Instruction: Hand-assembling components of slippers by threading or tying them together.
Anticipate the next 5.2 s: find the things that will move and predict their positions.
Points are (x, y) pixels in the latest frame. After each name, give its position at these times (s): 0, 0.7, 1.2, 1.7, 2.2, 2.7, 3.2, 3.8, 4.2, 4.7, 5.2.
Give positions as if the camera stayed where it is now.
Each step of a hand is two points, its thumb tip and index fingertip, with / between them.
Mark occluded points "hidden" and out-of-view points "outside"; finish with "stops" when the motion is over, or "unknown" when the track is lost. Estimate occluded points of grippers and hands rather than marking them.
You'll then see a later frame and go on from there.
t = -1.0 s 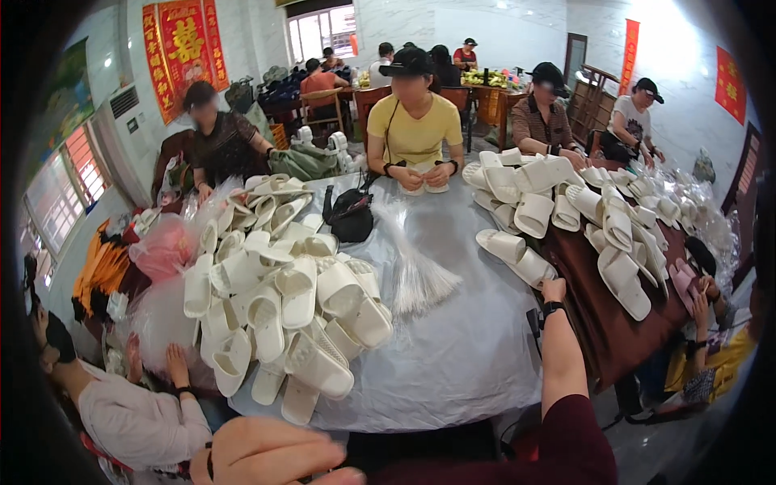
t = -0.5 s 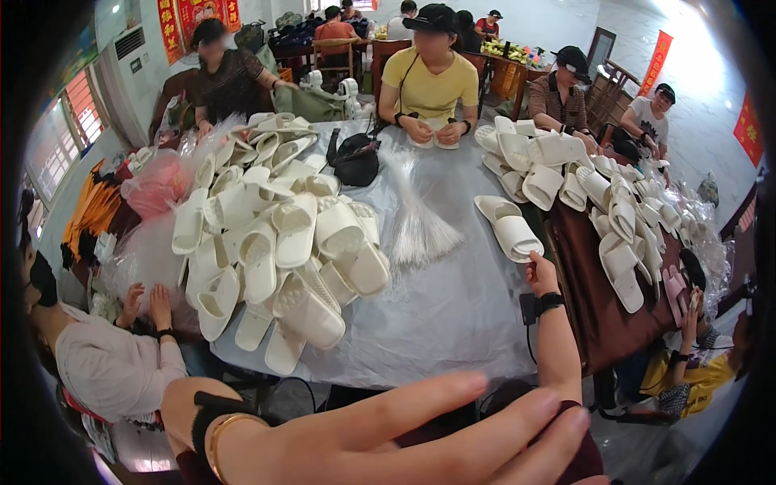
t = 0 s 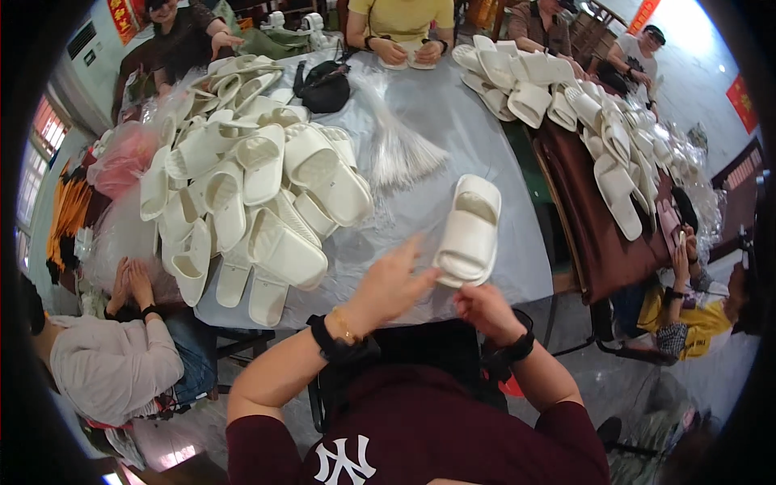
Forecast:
white slide slipper: (466, 246) (422, 273) (414, 276) (420, 276) (418, 278) (421, 279) (421, 291) (416, 280) (418, 281) (425, 276) (425, 276)
white slide slipper: (475, 211) (464, 223) (518, 251) (482, 257) stops
thin clear plastic tie: hidden hidden hidden hidden hidden hidden (408, 234) (447, 282) (474, 294) (507, 308) (490, 287)
left hand: (441, 280)/(424, 238) (402, 296)/(395, 276) (403, 218)/(403, 201) (379, 209)/(374, 205) (379, 223)/(371, 227) (380, 223)/(373, 226) (402, 239)/(399, 248) (410, 214)/(395, 211) (406, 218)/(393, 213) (435, 312)/(443, 306) (438, 321)/(436, 324)
right hand: (465, 283)/(458, 289) (467, 244)/(487, 216) (530, 238)/(535, 207) (502, 248)/(504, 229) (440, 261)/(435, 246) (449, 261)/(453, 261) (422, 255)/(419, 232) (460, 284)/(456, 283) (553, 342)/(543, 351) (530, 286)/(518, 292) (509, 273)/(498, 279)

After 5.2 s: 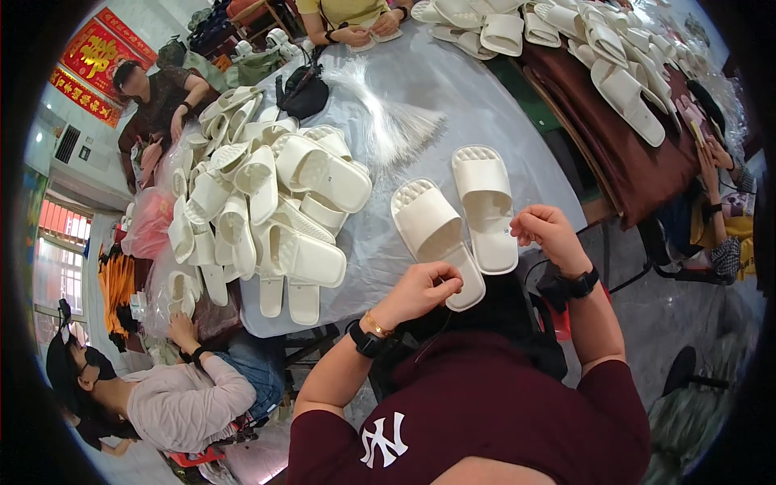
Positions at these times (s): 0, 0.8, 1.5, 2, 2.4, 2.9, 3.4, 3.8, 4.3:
thin clear plastic tie: (506, 234) (480, 270) (499, 262) (505, 280) (504, 280) (509, 268) hidden hidden hidden
left hand: (459, 283)/(460, 285) (449, 290)/(445, 285) (479, 284)/(477, 282) (490, 301)/(485, 301) (487, 292)/(483, 292) (491, 284)/(489, 282) (418, 230)/(413, 219) (391, 203)/(383, 208) (439, 183)/(437, 173)
right hand: (523, 214)/(514, 223) (495, 274)/(495, 271) (511, 256)/(510, 254) (512, 256)/(512, 256) (513, 258)/(511, 256) (522, 257)/(518, 252) (483, 225)/(481, 221) (482, 223)/(480, 218) (486, 219)/(483, 212)

